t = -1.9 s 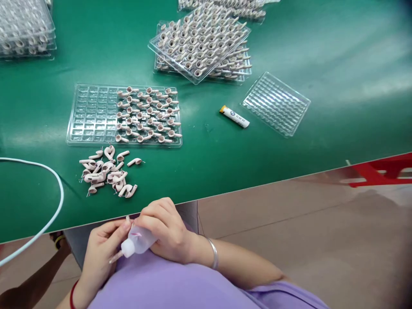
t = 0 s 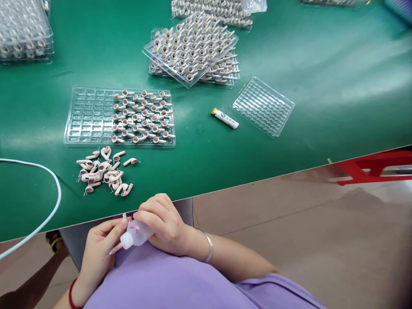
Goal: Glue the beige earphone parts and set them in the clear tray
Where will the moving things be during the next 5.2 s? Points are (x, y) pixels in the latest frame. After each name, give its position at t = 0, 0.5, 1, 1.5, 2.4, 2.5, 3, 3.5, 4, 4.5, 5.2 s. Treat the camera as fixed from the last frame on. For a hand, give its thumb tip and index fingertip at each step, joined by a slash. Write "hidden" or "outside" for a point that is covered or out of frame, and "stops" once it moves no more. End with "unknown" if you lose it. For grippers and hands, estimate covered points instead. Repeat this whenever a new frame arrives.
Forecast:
translucent glue bottle: (136, 233) (138, 232) (142, 234) (176, 166) (183, 156) (184, 155) (185, 153) (196, 161) (196, 162) (191, 166) (165, 200)
beige earphone part: (126, 220) (127, 219) (128, 223) (127, 226) (95, 136) (95, 136) (91, 139) (109, 136) (110, 131) (115, 135) (115, 135)
left hand: (127, 224)/(129, 219) (131, 220)/(131, 219) (128, 223)/(132, 220) (126, 225)/(129, 226) (109, 132)/(112, 135) (110, 132)/(114, 136) (110, 136)/(112, 137) (122, 137)/(116, 139) (113, 131)/(113, 130) (132, 156)/(126, 158) (130, 208)/(130, 200)
right hand: (139, 221)/(134, 221) (141, 220)/(135, 221) (142, 223)/(137, 219) (161, 174)/(167, 157) (169, 164)/(177, 145) (169, 163)/(177, 145) (170, 161)/(179, 143) (175, 166)/(187, 151) (177, 166)/(186, 153) (172, 170)/(182, 157) (144, 208)/(153, 191)

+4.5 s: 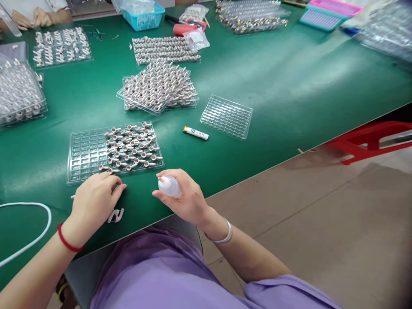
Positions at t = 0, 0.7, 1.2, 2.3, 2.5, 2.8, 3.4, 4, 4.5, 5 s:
translucent glue bottle: (169, 186) (149, 222) (151, 235) (143, 243) (143, 243) (143, 243) (146, 240) (134, 263) (136, 268) (133, 269)
beige earphone part: hidden (126, 229) (129, 237) (109, 243) (109, 242) (109, 242) (108, 243) (122, 252) stops
left hand: (122, 185)/(118, 187) (122, 235)/(122, 227) (127, 245)/(129, 235) (106, 252)/(107, 238) (106, 252)/(107, 238) (106, 252)/(108, 239) (106, 254)/(108, 240) (123, 253)/(128, 252) (123, 252)/(129, 251) (124, 250)/(128, 258)
right hand: (154, 193)/(160, 181) (132, 233)/(138, 216) (132, 252)/(135, 230) (141, 256)/(133, 235) (141, 255)/(133, 234) (142, 255)/(133, 234) (145, 256)/(137, 230) (136, 255)/(128, 248) (132, 254)/(129, 254) (132, 251)/(128, 253)

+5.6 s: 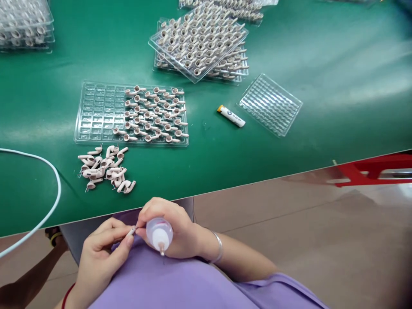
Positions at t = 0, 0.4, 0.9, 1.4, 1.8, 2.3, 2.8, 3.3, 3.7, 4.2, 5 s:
translucent glue bottle: (160, 233) (164, 241) (162, 259) (164, 261) (171, 256) (167, 212) (162, 210) (160, 219) (160, 221) (159, 222) (139, 239)
beige earphone part: (132, 232) (133, 236) (134, 235) (136, 233) (137, 233) (137, 234) (130, 225) (116, 215) (116, 215) (116, 214) (124, 221)
left hand: (132, 235)/(140, 229) (133, 239)/(144, 233) (135, 236)/(140, 249) (138, 233)/(137, 253) (136, 234)/(137, 257) (136, 237)/(141, 251) (130, 230)/(135, 229) (116, 219)/(116, 213) (117, 219)/(117, 212) (117, 219)/(116, 212) (129, 222)/(129, 218)
right hand: (139, 236)/(142, 229) (142, 242)/(146, 234) (153, 245)/(145, 245) (151, 248)/(148, 245) (149, 246)/(152, 246) (144, 238)/(154, 209) (147, 240)/(153, 202) (154, 234)/(152, 207) (155, 234)/(151, 209) (153, 235)/(150, 209) (138, 222)/(134, 222)

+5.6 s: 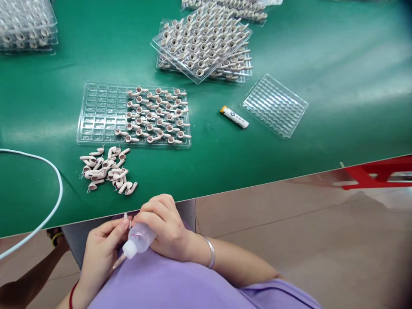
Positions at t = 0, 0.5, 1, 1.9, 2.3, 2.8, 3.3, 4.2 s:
translucent glue bottle: (139, 239) (138, 239) (137, 238) (186, 200) (194, 186) (196, 181) (198, 182) (185, 184)
beige earphone part: (127, 220) (127, 218) (127, 218) (124, 225) (125, 190) (118, 116) stops
left hand: (129, 221)/(133, 219) (131, 220)/(131, 218) (130, 219)/(130, 216) (126, 232)/(125, 226) (125, 195)/(126, 189) (116, 116)/(120, 117) (119, 123)/(119, 123) (138, 179)/(135, 176)
right hand: (139, 221)/(135, 223) (138, 221)/(135, 222) (138, 220)/(133, 221) (162, 204)/(174, 197) (168, 192)/(180, 186) (171, 186)/(182, 181) (173, 186)/(184, 181) (162, 190)/(172, 177)

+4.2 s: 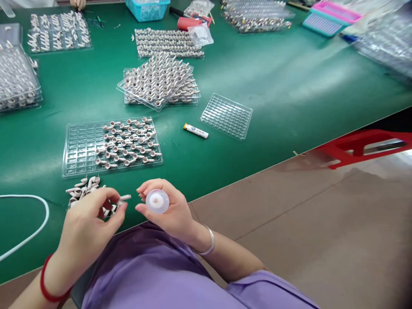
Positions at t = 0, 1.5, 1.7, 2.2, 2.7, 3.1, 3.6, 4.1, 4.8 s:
translucent glue bottle: (157, 202) (145, 225) (145, 233) (144, 233) (144, 233) (145, 232) (143, 234) (147, 231) (131, 257)
beige earphone part: (124, 198) (107, 236) (103, 231) (104, 229) (104, 230) (104, 234) (105, 234) (105, 234) (120, 242)
left hand: (120, 204)/(118, 202) (108, 244)/(112, 238) (106, 237)/(109, 234) (106, 234)/(109, 231) (106, 234)/(109, 231) (106, 238)/(104, 230) (107, 236)/(105, 230) (107, 241)/(105, 232) (123, 245)/(127, 246)
right hand: (139, 210)/(146, 198) (141, 241)/(142, 214) (142, 249)/(138, 222) (142, 247)/(135, 223) (141, 247)/(136, 223) (142, 245)/(137, 222) (140, 247)/(134, 225) (143, 247)/(137, 220) (132, 243)/(125, 242)

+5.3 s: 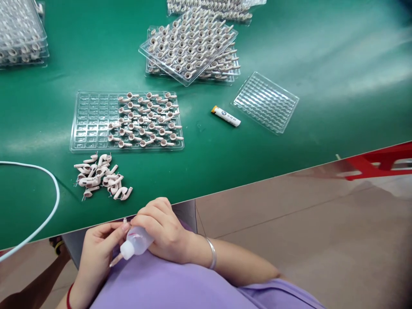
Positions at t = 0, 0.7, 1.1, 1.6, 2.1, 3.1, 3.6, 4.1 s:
translucent glue bottle: (136, 242) (135, 242) (153, 236) (176, 203) (182, 184) (184, 182) (159, 160) (145, 162)
beige earphone part: (126, 223) (126, 223) (127, 228) (121, 224) (105, 108) (111, 111) stops
beige earphone part: hidden hidden hidden hidden hidden (101, 159) (133, 176) (115, 188)
left hand: (131, 228)/(130, 231) (132, 225)/(129, 221) (128, 232)/(129, 229) (121, 229)/(122, 222) (103, 113)/(109, 113) (102, 159)/(100, 161) (136, 182)/(132, 174) (117, 194)/(114, 177)
right hand: (138, 226)/(133, 227) (137, 225)/(132, 226) (144, 226)/(143, 223) (156, 209)/(164, 197) (163, 189)/(171, 178) (164, 190)/(172, 179) (133, 184)/(142, 168) (131, 175)/(138, 163)

